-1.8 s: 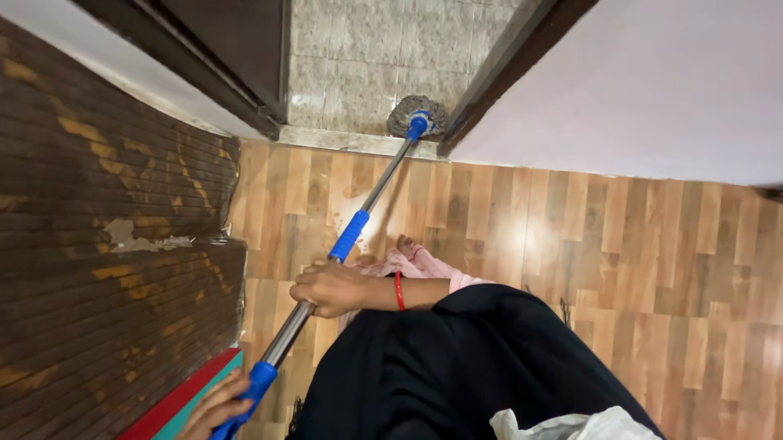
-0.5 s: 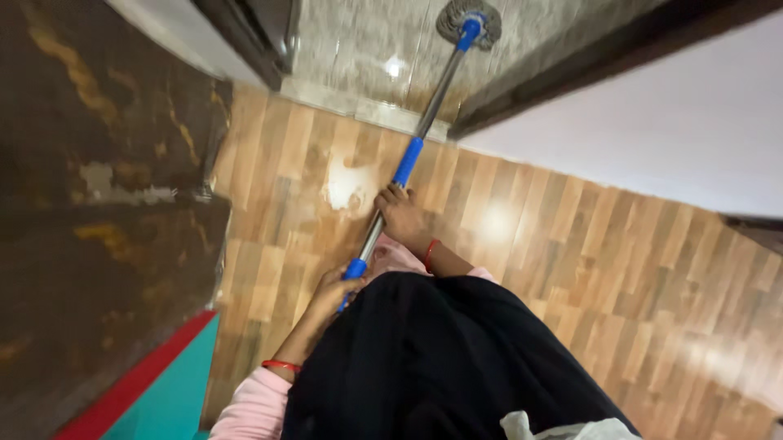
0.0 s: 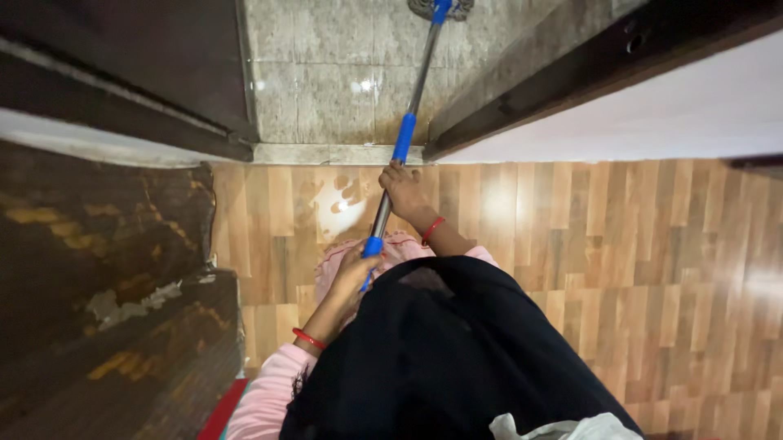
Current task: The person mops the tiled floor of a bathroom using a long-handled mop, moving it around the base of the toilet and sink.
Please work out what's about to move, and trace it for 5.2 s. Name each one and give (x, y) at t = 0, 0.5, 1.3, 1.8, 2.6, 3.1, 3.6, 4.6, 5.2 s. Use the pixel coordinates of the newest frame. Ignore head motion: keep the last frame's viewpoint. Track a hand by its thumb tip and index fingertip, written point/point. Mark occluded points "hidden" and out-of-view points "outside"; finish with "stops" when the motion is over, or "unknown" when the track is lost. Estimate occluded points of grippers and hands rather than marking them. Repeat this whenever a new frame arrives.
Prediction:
mop with steel and blue handle: (404, 137) (343, 192) (360, 101) (404, 3) (354, 86) (407, 186) (444, 187) outside (386, 45)
left hand: (380, 260)/(382, 249) (266, 337)/(269, 308) (272, 198)/(278, 194) (341, 91)/(345, 88) (323, 165)/(340, 154) (438, 290)/(477, 291) (470, 294)/(477, 284) (392, 39)/(389, 23) (422, 157)/(429, 149)
right hand: (392, 193)/(386, 183) (315, 256)/(304, 238) (324, 156)/(316, 142) (371, 71)/(372, 34) (321, 183)/(334, 175) (422, 387)/(434, 362) (524, 400)/(505, 390) (364, 37)/(367, 35) (418, 185)/(419, 185)

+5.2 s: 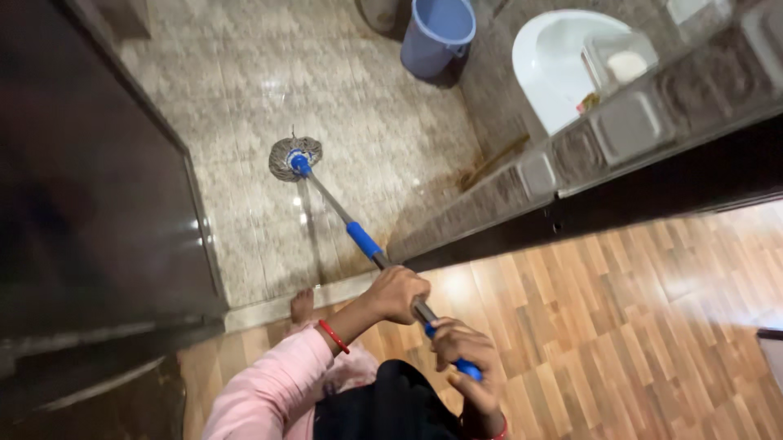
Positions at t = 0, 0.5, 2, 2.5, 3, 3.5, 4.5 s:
mop with steel and blue handle: (363, 240) (402, 335) (317, 204) (383, 315) (372, 275) (303, 178) (376, 296)
left hand: (413, 306)/(418, 299) (473, 416)/(475, 403) (362, 266)/(366, 254) (452, 383)/(452, 380) (453, 357)/(444, 345) (354, 249)/(353, 238) (430, 356)/(433, 349)
right hand: (450, 381)/(444, 370) outside (368, 325)/(377, 318) outside (530, 435)/(534, 437) (367, 284)/(377, 281) outside

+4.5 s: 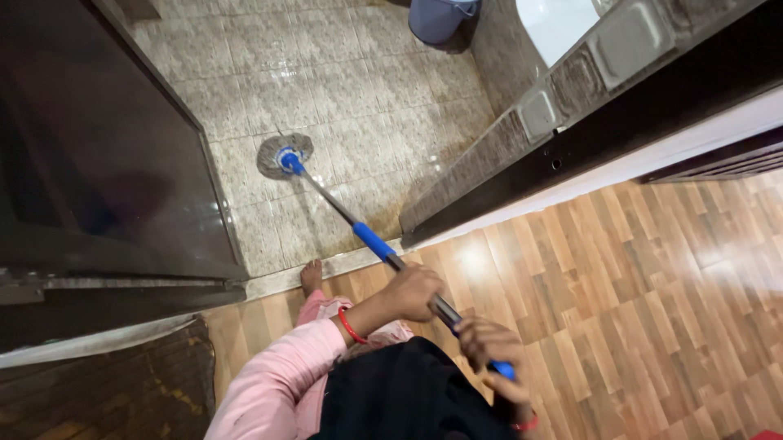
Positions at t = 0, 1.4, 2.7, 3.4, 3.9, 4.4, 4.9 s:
mop with steel and blue handle: (373, 242) (272, 98) (392, 245) (299, 101) (352, 145) (417, 249) (383, 186)
left hand: (430, 305)/(433, 298) (313, 174)/(317, 168) (464, 339)/(457, 321) (335, 173)/(339, 164) (404, 214)/(402, 207) (496, 346)/(507, 322) (453, 294)/(451, 279)
right hand: (488, 383)/(482, 372) (316, 192)/(314, 189) (545, 402)/(541, 406) (338, 196)/(341, 191) (422, 250)/(420, 247) (552, 398)/(546, 384) (460, 329)/(461, 318)

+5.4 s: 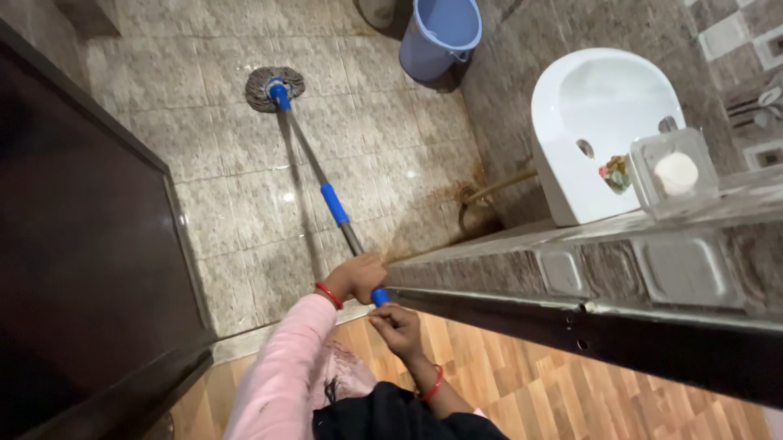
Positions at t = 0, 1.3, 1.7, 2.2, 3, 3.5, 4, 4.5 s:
mop with steel and blue handle: (334, 204) (383, 323) (298, 207) (222, 136) (345, 291) (385, 368) (332, 325) (265, 250)
left hand: (373, 296)/(374, 285) (452, 384)/(449, 376) (374, 278)/(373, 268) (300, 206)/(294, 192) (431, 352)/(423, 341) (461, 433)/(450, 425) (413, 410)/(393, 395) (322, 347)/(316, 334)
right hand: (373, 320)/(373, 316) outside (391, 303)/(391, 301) (293, 214)/(293, 215) (429, 365)/(428, 360) outside outside (303, 398)/(308, 395)

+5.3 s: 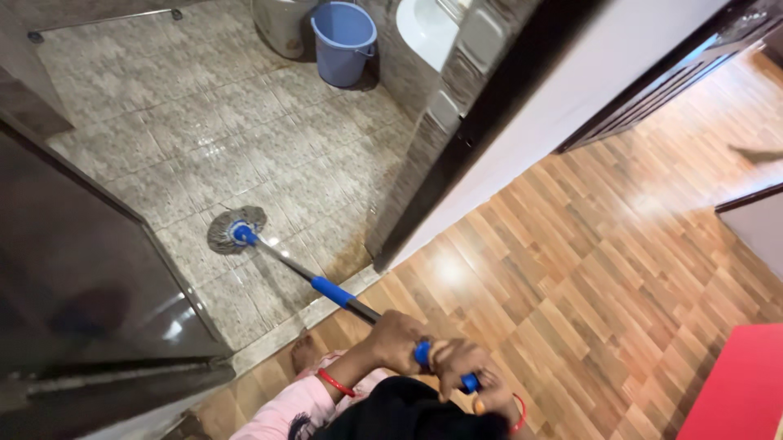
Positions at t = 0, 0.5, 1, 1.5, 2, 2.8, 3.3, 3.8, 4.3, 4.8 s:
mop with steel and blue handle: (332, 291) (390, 337) (290, 234) (248, 204) (305, 265) (361, 303) (274, 226) (273, 218) (319, 276) (352, 318)
left hand: (431, 368)/(418, 348) (471, 433)/(466, 414) (343, 327)/(338, 311) (288, 295)/(294, 275) (357, 354)/(357, 335) (416, 384)/(406, 365) (322, 302)/(307, 296) (305, 302)/(304, 285) (370, 355)/(364, 335) (404, 392)/(390, 376)
right hand: (482, 408)/(445, 395) outside (355, 360)/(352, 358) (289, 303)/(276, 300) (353, 395)/(337, 366) outside/(445, 422) (297, 343)/(309, 333) (294, 328)/(303, 319) (353, 397)/(364, 385) outside

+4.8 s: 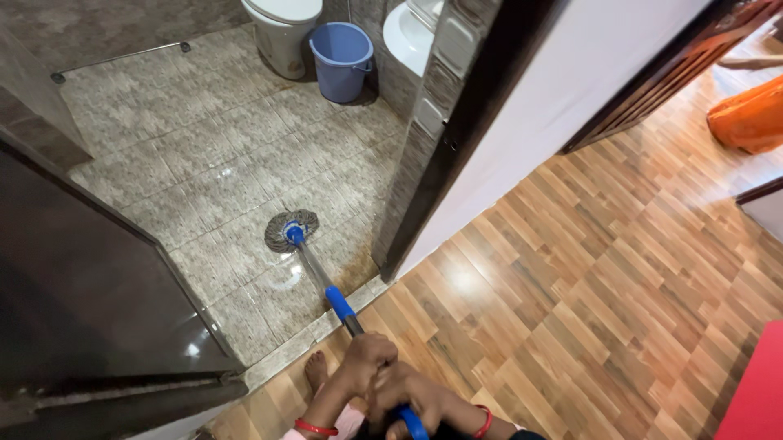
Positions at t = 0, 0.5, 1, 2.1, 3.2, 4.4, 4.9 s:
mop with steel and blue handle: (340, 304) (279, 227) (262, 207) (370, 303) (264, 203) (342, 337) (313, 299)
left hand: (397, 378)/(383, 362) (322, 310)/(312, 296) (297, 291)/(292, 278) (430, 383)/(422, 373) (299, 284)/(290, 276) (390, 434)/(378, 408) (355, 412)/(356, 385)
right hand: (391, 439)/(382, 428) (293, 341)/(305, 334) (265, 314)/(276, 304) outside (255, 307)/(259, 295) outside outside

